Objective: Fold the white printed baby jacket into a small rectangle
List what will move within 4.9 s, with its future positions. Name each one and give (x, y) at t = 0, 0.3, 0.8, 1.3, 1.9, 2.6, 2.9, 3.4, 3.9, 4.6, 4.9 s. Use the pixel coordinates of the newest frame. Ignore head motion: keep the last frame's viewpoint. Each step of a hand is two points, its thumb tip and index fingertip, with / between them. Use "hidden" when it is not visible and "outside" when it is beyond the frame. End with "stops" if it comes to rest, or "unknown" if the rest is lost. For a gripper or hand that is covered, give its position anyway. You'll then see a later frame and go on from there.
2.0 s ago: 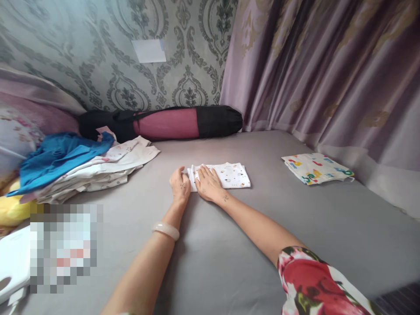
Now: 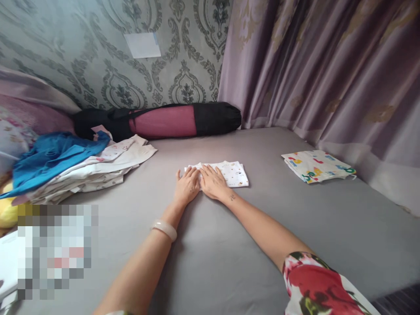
left hand: (197, 178)/(203, 172) (200, 178)/(204, 172) (204, 179)/(205, 172) (204, 178)/(203, 171) (203, 179)/(203, 172) (203, 178)/(203, 171) (204, 178)/(199, 170) (192, 167)/(196, 167) unknown
right hand: (202, 178)/(200, 169) (204, 177)/(202, 167) (215, 175)/(217, 166) (217, 174)/(219, 165) unknown

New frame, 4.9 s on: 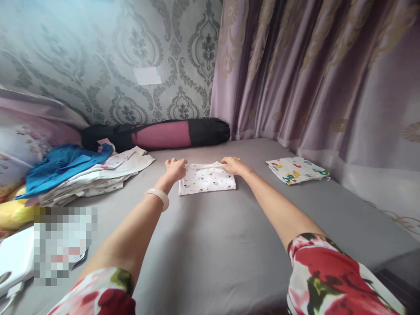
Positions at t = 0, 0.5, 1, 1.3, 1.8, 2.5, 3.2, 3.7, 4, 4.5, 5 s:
white printed baby jacket: (207, 178) (205, 158) (205, 170) (205, 178) (205, 183) stops
left hand: (183, 169)/(188, 165) (180, 154)/(183, 154) (180, 172)/(184, 172) (180, 186)/(186, 184) (179, 198)/(187, 196) (204, 181)/(203, 174) (201, 180)/(193, 175) (188, 180)/(185, 175) (187, 180)/(183, 175) (192, 179)/(189, 174) (193, 180)/(190, 176)
right hand: (223, 167)/(221, 164) (225, 152)/(222, 151) (229, 165)/(224, 166) (231, 178)/(225, 178) (235, 189)/(226, 189) (207, 182)/(204, 173) (212, 179)/(215, 172) (222, 176)/(224, 169) (222, 177)/(225, 169) (218, 176)/(221, 169) (218, 177)/(221, 171)

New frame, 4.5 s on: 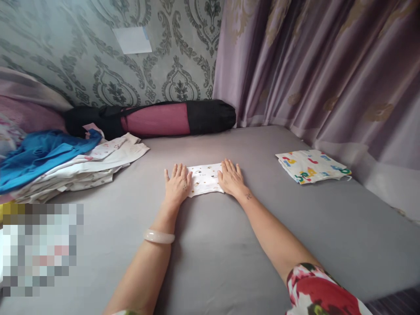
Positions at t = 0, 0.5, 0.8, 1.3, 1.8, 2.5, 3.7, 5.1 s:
left hand: (189, 173)/(187, 167) (191, 175)/(188, 169) (193, 172)/(190, 165) (202, 177)/(198, 168) (201, 175)/(200, 166) (198, 174)/(202, 169) (160, 168)/(165, 166) (153, 170)/(157, 167)
right hand: (220, 171)/(223, 162) (220, 172)/(223, 164) (215, 171)/(217, 162) (209, 176)/(210, 167) (207, 176)/(207, 165) (206, 178)/(204, 168) (189, 176)/(192, 166) (175, 178)/(180, 168)

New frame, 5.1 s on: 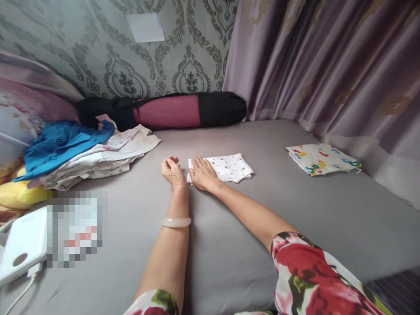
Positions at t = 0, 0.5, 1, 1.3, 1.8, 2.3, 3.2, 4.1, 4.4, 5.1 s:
left hand: (168, 160)/(172, 158) (165, 160)/(169, 157) (183, 154)/(185, 152) (202, 162)/(205, 154) (208, 168)/(211, 162) (215, 168)/(214, 160) (212, 166)/(207, 159) (204, 166)/(198, 160) (198, 164)/(192, 159) (190, 164)/(186, 171)
right hand: (190, 169)/(193, 160) (183, 172)/(186, 162) (194, 167)/(193, 158) (213, 164)/(212, 155) (214, 166)/(213, 158) (220, 164)/(222, 156) (225, 162)/(229, 155) (230, 162)/(234, 155) (235, 158)/(237, 153) (242, 160)/(244, 164)

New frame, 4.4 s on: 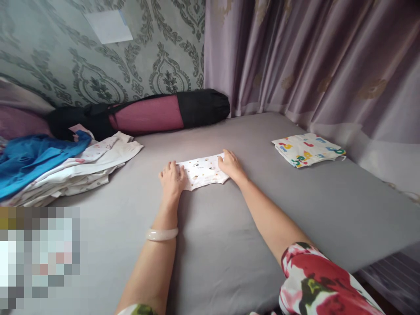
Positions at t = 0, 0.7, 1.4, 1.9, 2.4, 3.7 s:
white printed baby jacket: (202, 171) (203, 171) (203, 171) (212, 165) (259, 153) (306, 147)
left hand: (181, 167)/(176, 162) (174, 169)/(172, 176) (177, 170)/(174, 174) (191, 159)/(185, 164) (242, 149)/(237, 153) (292, 147)/(288, 149)
right hand: (220, 157)/(223, 151) (228, 158)/(231, 162) (225, 158)/(227, 163) (237, 154)/(238, 155) (282, 141)/(281, 143) (332, 134)/(333, 131)

